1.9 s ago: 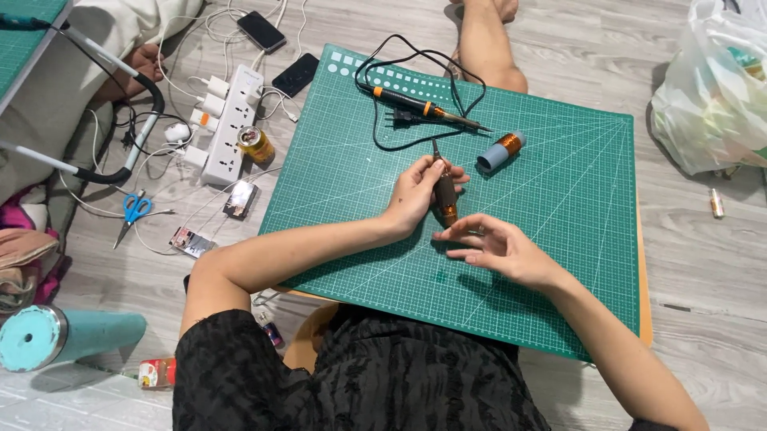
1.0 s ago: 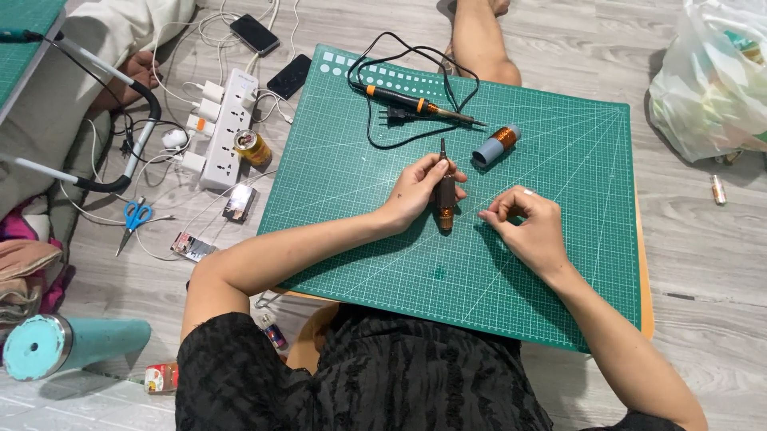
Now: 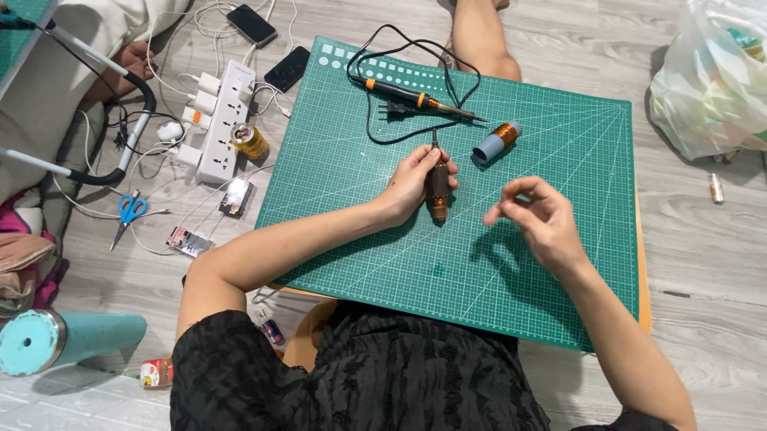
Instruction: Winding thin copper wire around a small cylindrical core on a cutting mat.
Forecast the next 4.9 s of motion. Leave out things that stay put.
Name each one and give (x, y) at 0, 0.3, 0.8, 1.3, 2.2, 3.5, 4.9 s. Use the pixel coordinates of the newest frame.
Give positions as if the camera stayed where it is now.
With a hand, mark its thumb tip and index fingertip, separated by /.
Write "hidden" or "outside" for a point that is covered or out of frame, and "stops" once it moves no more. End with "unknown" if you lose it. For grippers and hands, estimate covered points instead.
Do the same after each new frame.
right hand: (506, 208)/(506, 194) (505, 201)/(505, 183) (464, 220)/(459, 212) (466, 216)/(463, 219) (540, 186)/(531, 184) (482, 215)/(477, 216) (457, 232)/(454, 240)

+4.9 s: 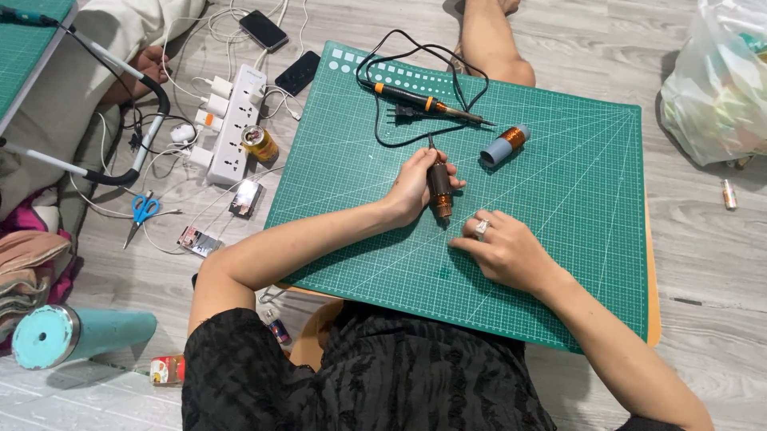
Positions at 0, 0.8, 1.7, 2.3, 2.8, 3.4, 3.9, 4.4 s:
left hand: (428, 150)/(441, 157) (441, 153)/(453, 163) (434, 150)/(447, 159) (440, 155)/(452, 165) (444, 156)/(454, 169) (439, 157)/(452, 168) (436, 157)/(450, 166) (443, 160)/(454, 170)
right hand: (462, 235)/(459, 243) (565, 209)/(592, 185) (476, 225)/(466, 226) (576, 212)/(578, 209) (593, 203)/(615, 186) (472, 230)/(470, 229) (468, 239)/(461, 239) (571, 211)/(595, 168)

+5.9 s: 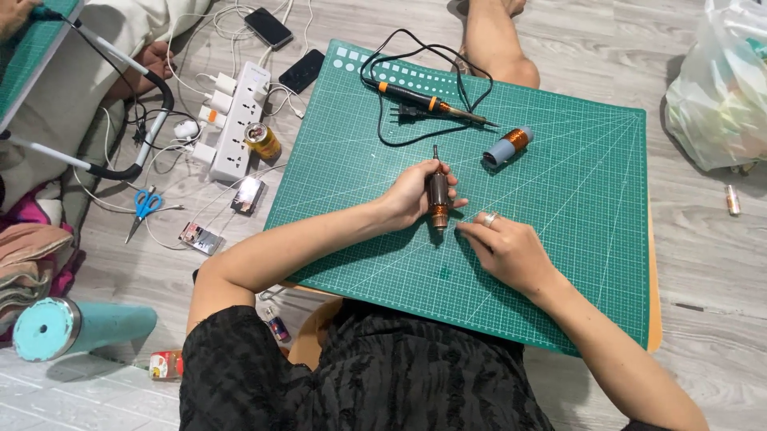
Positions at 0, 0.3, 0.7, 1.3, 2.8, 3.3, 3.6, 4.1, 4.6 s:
dark cylindrical core with metal shaft and copper windings: (437, 194) (433, 189) (425, 188) (406, 171) (404, 171) (405, 172) (403, 174) stops
left hand: (433, 159)/(445, 166) (429, 153)/(440, 162) (443, 164)/(448, 178) (420, 143)/(428, 154) (422, 145)/(423, 165) stops
right hand: (465, 229)/(461, 228) (479, 235)/(474, 233) (570, 214)/(590, 203) (627, 239)/(636, 219) (665, 202)/(682, 189) (652, 209)/(672, 219) (644, 215)/(653, 228) (641, 216)/(655, 230) (646, 210)/(668, 219)

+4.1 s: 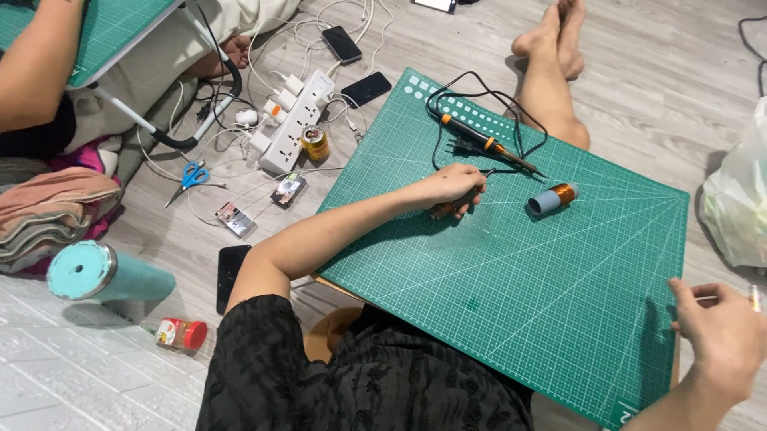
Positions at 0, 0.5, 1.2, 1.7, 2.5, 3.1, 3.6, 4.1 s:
dark cylindrical core with metal shaft and copper windings: (458, 200) (455, 201) (458, 200) (475, 234) (503, 264) (504, 270) (498, 248) (500, 260)
left hand: (481, 180)/(479, 195) (483, 180)/(481, 195) (485, 179)/(483, 195) (506, 230)/(503, 241) (526, 274)/(524, 263) (523, 293)/(526, 279) (520, 248)/(521, 243) (525, 263)/(526, 257)
right hand: (681, 287)/(692, 304) (688, 282)/(708, 296) (700, 290)/(683, 279) (569, 251)/(564, 249) (535, 261)/(529, 257) (551, 259)/(547, 259) (545, 264)/(530, 261) (542, 272)/(528, 270)

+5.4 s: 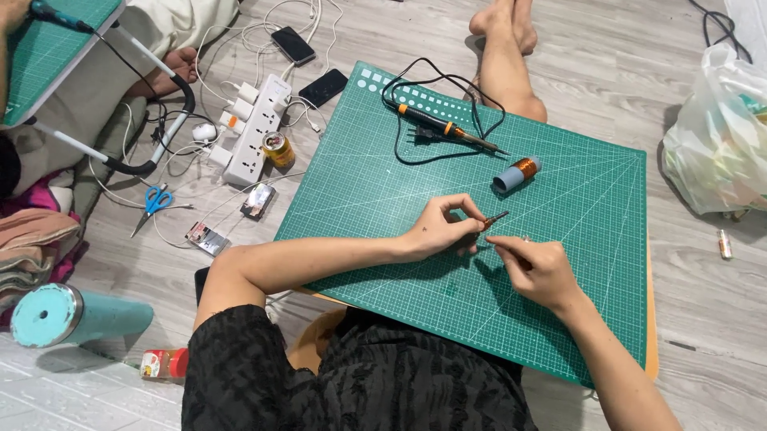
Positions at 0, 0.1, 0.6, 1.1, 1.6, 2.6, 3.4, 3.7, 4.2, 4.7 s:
dark cylindrical core with metal shaft and copper windings: (460, 236) (460, 236) (468, 248) (472, 257) (460, 235) (472, 258) (465, 250) (470, 259) (471, 260) (462, 239)
left hand: (481, 225)/(485, 221) (480, 224)/(483, 222) (490, 253)/(494, 244) (491, 270)/(493, 260) (479, 221)/(480, 220) (491, 273)/(493, 263) (487, 250)/(487, 245) (491, 271)/(498, 244) (495, 268)/(496, 256) (482, 227)/(485, 225)
right hand: (501, 242)/(492, 242) (504, 243)/(491, 240) (513, 246)/(499, 241) (518, 234)/(517, 239) (502, 246)/(488, 242) (509, 238)/(512, 243) (501, 257)/(490, 253) (501, 247)/(500, 242) (511, 236)/(509, 241) (508, 236)/(498, 238)

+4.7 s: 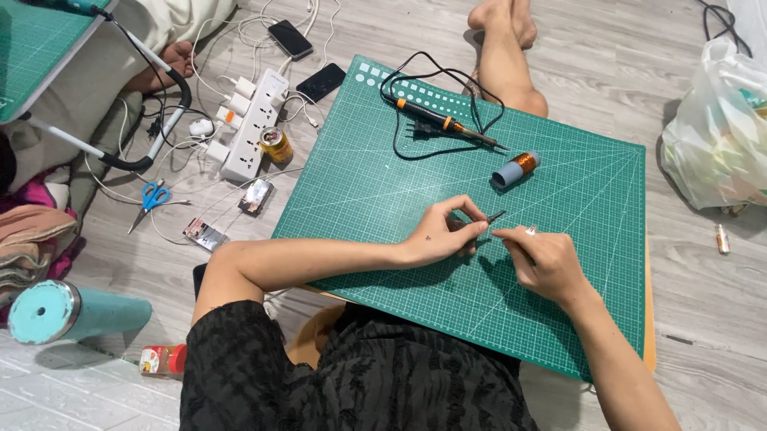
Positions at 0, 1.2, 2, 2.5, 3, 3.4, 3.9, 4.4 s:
dark cylindrical core with metal shaft and copper windings: (461, 235) (470, 256) (466, 248) (468, 256) (467, 264) (466, 252) (455, 226) (459, 226)
left hand: (482, 223)/(484, 221) (492, 267)/(494, 257) (486, 248)/(490, 243) (486, 269)/(493, 233) (483, 280)/(488, 267) (489, 258)/(488, 251) (475, 207)/(470, 208) (480, 210)/(479, 207)
right hand: (508, 232)/(497, 234) (512, 237)/(514, 237) (502, 242)/(497, 239) (499, 246)/(499, 241) (496, 250)/(519, 248) (509, 237)/(527, 245) (506, 240)/(493, 238) (516, 238)/(500, 234)

